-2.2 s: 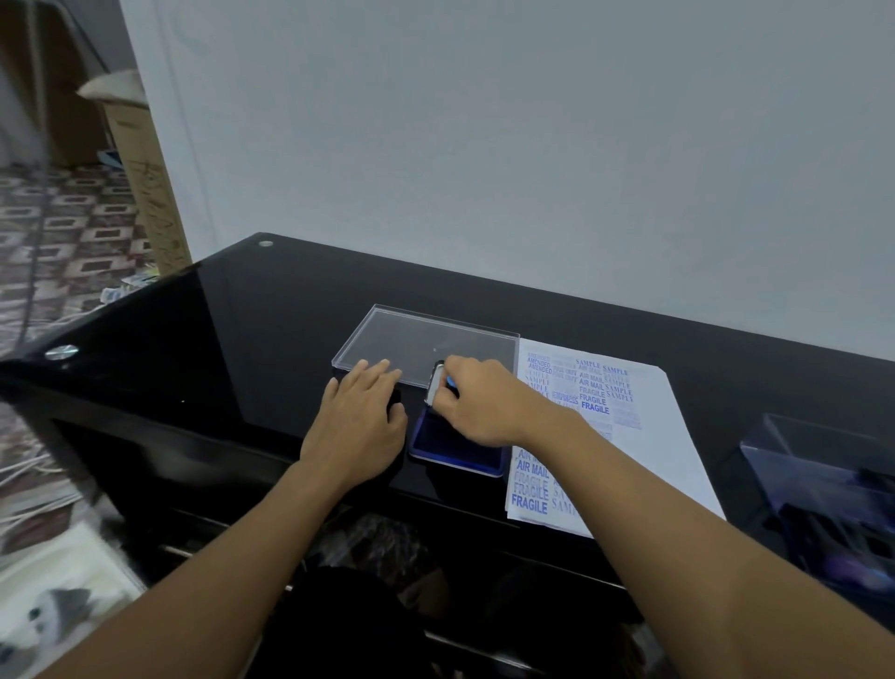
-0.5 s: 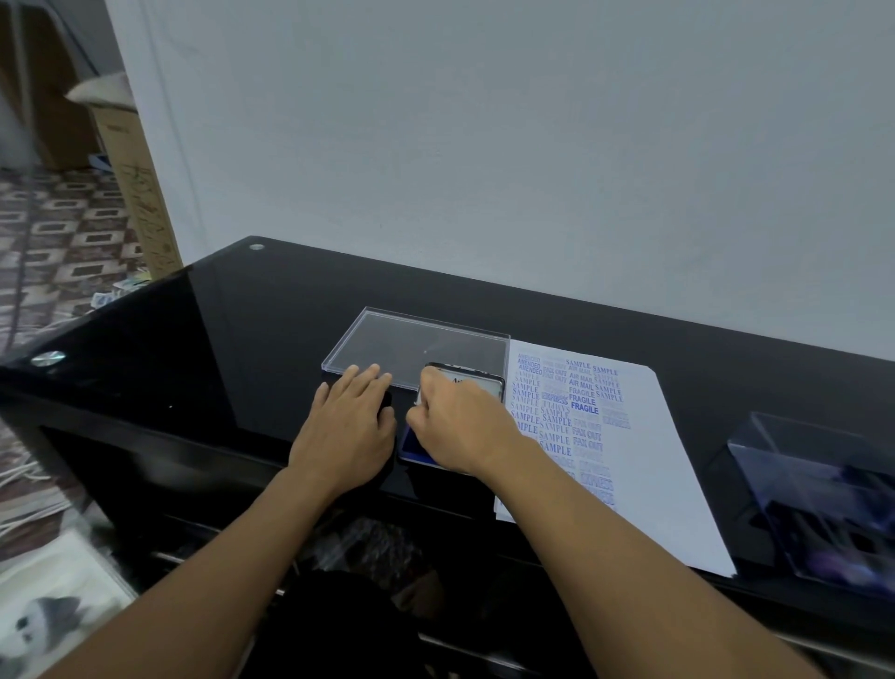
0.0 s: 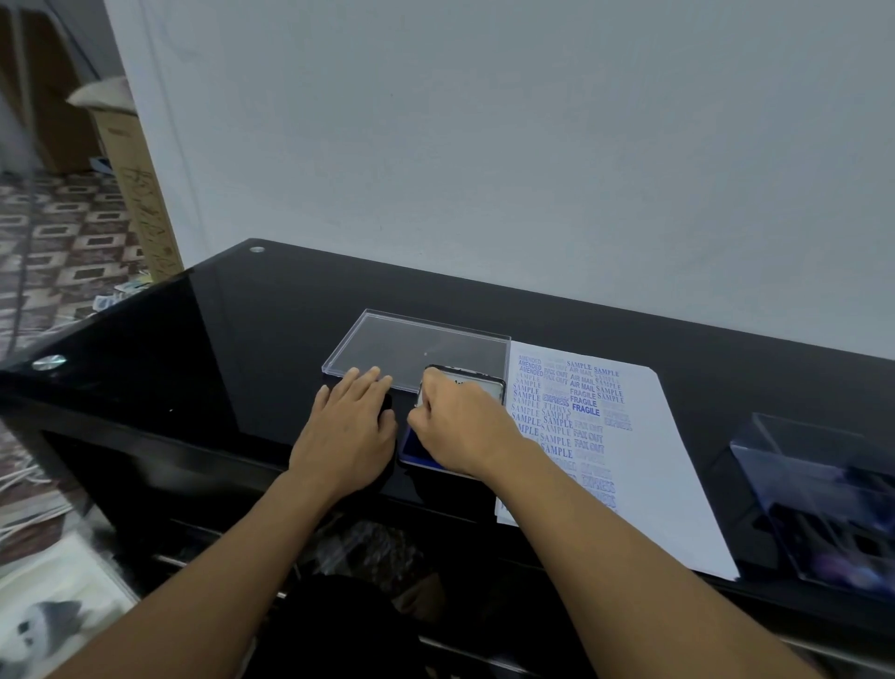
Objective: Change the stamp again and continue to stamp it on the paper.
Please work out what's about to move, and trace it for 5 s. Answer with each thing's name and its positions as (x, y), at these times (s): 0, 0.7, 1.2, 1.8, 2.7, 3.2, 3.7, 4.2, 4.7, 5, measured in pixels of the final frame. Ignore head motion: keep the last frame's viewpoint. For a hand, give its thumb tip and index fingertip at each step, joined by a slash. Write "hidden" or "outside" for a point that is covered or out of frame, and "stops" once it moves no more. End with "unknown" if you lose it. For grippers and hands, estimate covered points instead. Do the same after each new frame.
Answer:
black rubber stamp with blue tip: hidden hidden (501, 382) (626, 390) (627, 420) (614, 425) stops
left hand: (387, 405)/(386, 368) (385, 405)/(385, 368) (450, 362)/(451, 328) (573, 370)/(569, 337) (582, 411)/(583, 410) (581, 411)/(581, 411) (584, 410)/(586, 390) (585, 412)/(587, 395) (584, 411)/(587, 389) (586, 411)/(586, 387)
right hand: (420, 403)/(433, 406) (421, 407)/(433, 407) (497, 371)/(506, 371) (617, 376)/(622, 381) (621, 394)/(629, 409) (616, 400)/(629, 411) (617, 405)/(628, 409) (617, 404)/(627, 411) (613, 405)/(623, 407) (612, 403)/(622, 404)

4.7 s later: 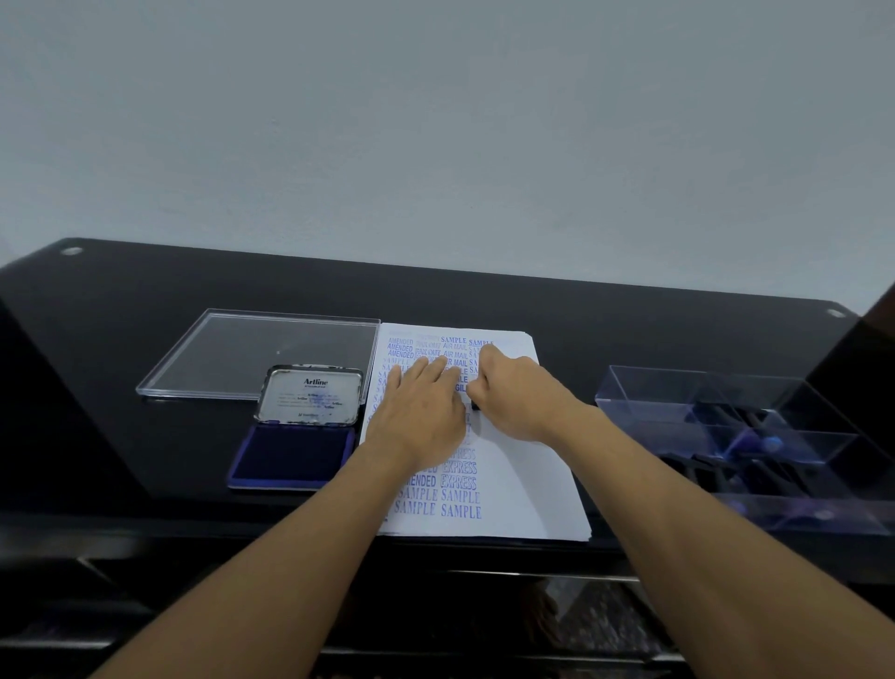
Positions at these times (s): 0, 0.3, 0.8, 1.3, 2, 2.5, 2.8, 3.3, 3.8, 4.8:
black rubber stamp with blue tip: (475, 405) (475, 405) (476, 405) (481, 400) (513, 320) (511, 319) (488, 331) (368, 337) (294, 386) hidden
left hand: (451, 390)/(457, 366) (452, 390)/(456, 364) (449, 391)/(456, 382) (446, 387)/(450, 373) (443, 329)/(444, 304) (437, 326)/(438, 298) (416, 322)/(416, 293) (303, 326)/(305, 294) (227, 377)/(232, 346) (216, 425)/(217, 381)
right hand: (476, 380)/(488, 380) (475, 377)/(486, 377) (478, 380)/(488, 381) (481, 375)/(494, 382) (501, 301)/(511, 316) (500, 299)/(511, 316) (476, 306)/(493, 322) (353, 314)/(371, 322) (279, 365)/(293, 378) (234, 420)/(254, 414)

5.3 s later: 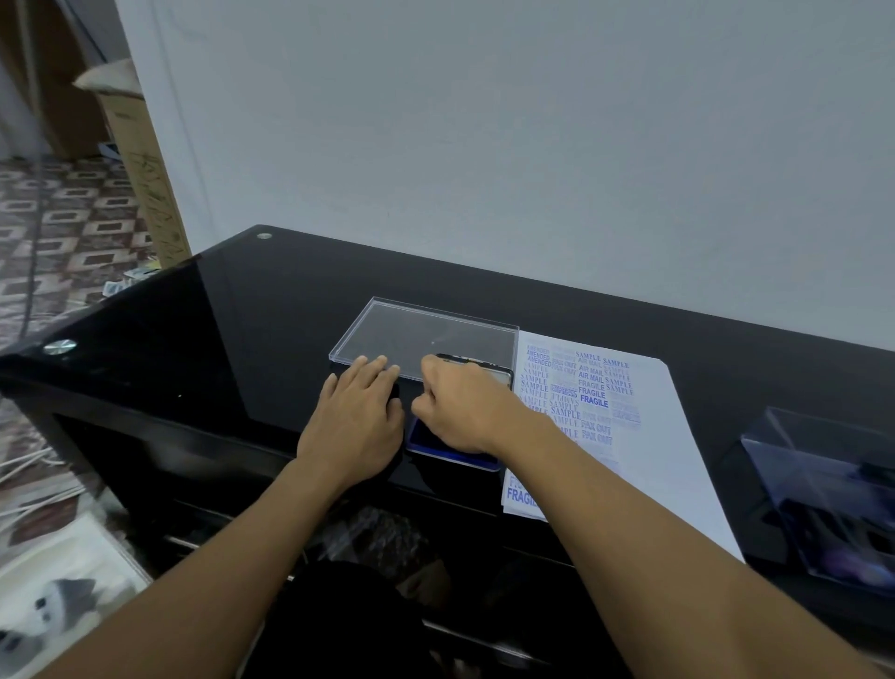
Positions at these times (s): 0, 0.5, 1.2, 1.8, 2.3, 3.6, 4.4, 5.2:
left hand: (394, 395)/(394, 359) (395, 396)/(395, 360) (395, 396)/(394, 360) (394, 395)/(394, 360) (394, 396)/(394, 360) (395, 394)/(395, 359) (393, 390)/(394, 355) (509, 340)/(511, 310)
right hand: (420, 393)/(433, 393) (422, 391)/(435, 393) (422, 393)/(435, 394) (424, 396)/(438, 396) (419, 389)/(432, 390) (422, 393)/(435, 393) (426, 393)/(439, 396) (552, 357)/(574, 366)

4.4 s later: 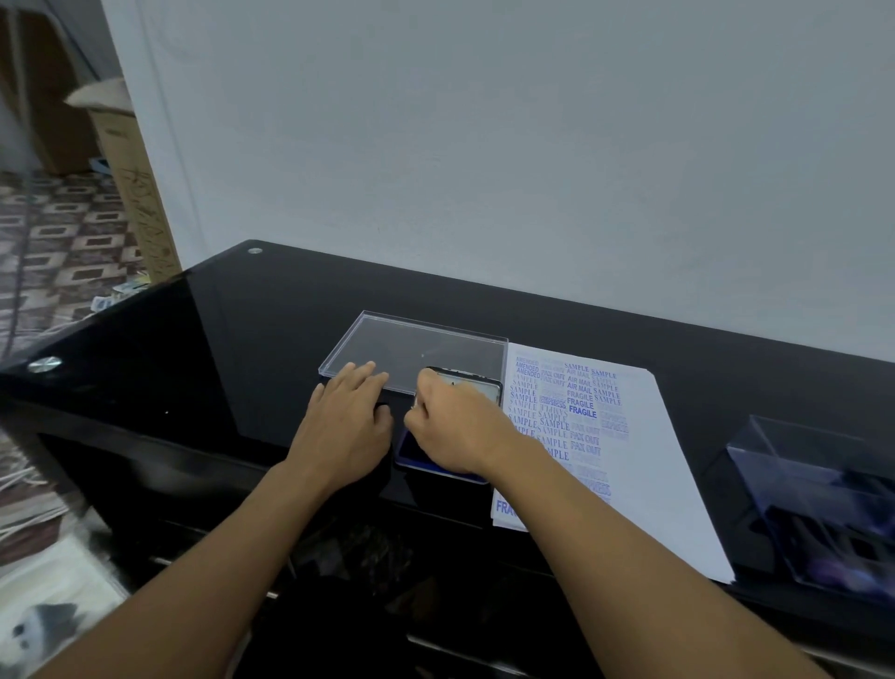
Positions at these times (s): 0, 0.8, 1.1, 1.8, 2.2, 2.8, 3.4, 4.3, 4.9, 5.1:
black rubber stamp with blue tip: hidden (556, 387) (623, 392) (631, 424) (621, 429) (612, 439) (608, 439) stops
left hand: (382, 403)/(383, 368) (495, 353)/(498, 323) (559, 369)/(559, 341) (575, 408)/(574, 400) (572, 413)/(574, 408) (572, 419)/(575, 413) (576, 419)/(579, 397) stops
right hand: (414, 407)/(427, 409) (538, 370)/(560, 377) (611, 371)/(624, 389) (627, 401)/(643, 413) (614, 408)/(631, 417) (613, 418)/(633, 423) stops

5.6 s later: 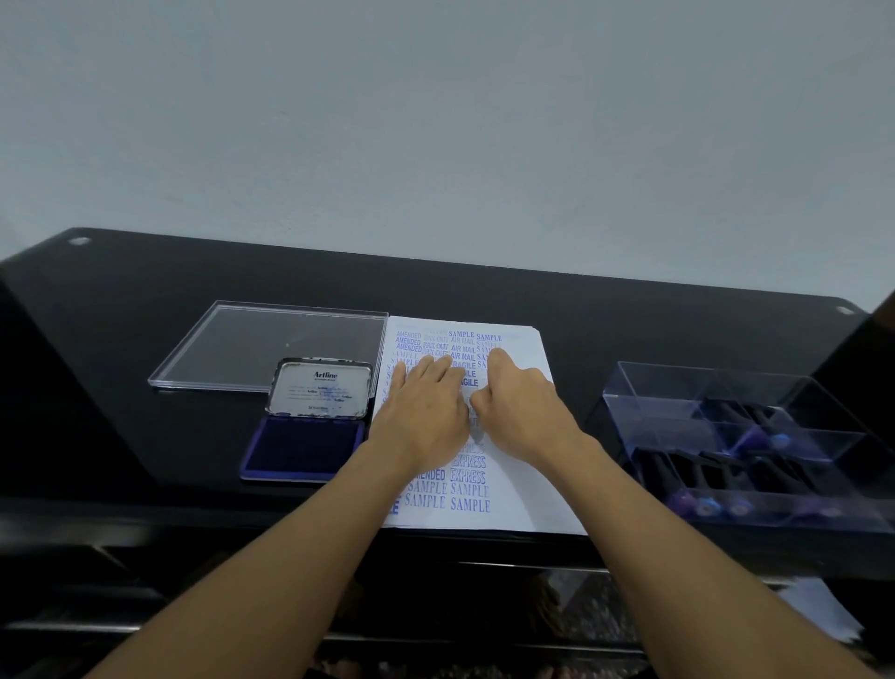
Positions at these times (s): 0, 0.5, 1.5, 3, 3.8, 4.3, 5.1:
black rubber stamp with blue tip: hidden hidden hidden (525, 349) (400, 359) (333, 395) hidden
left hand: (455, 392)/(461, 366) (455, 391)/(461, 369) (455, 393)/(461, 372) (436, 345)/(440, 322) (298, 349)/(302, 319) (234, 400)/(243, 371) (231, 416)/(242, 376)
right hand: (481, 387)/(492, 387) (484, 383)/(497, 388) (484, 383)/(496, 385) (524, 323)/(535, 331) (374, 337)/(411, 350) (316, 363)/(349, 376) (318, 396)/(330, 411)

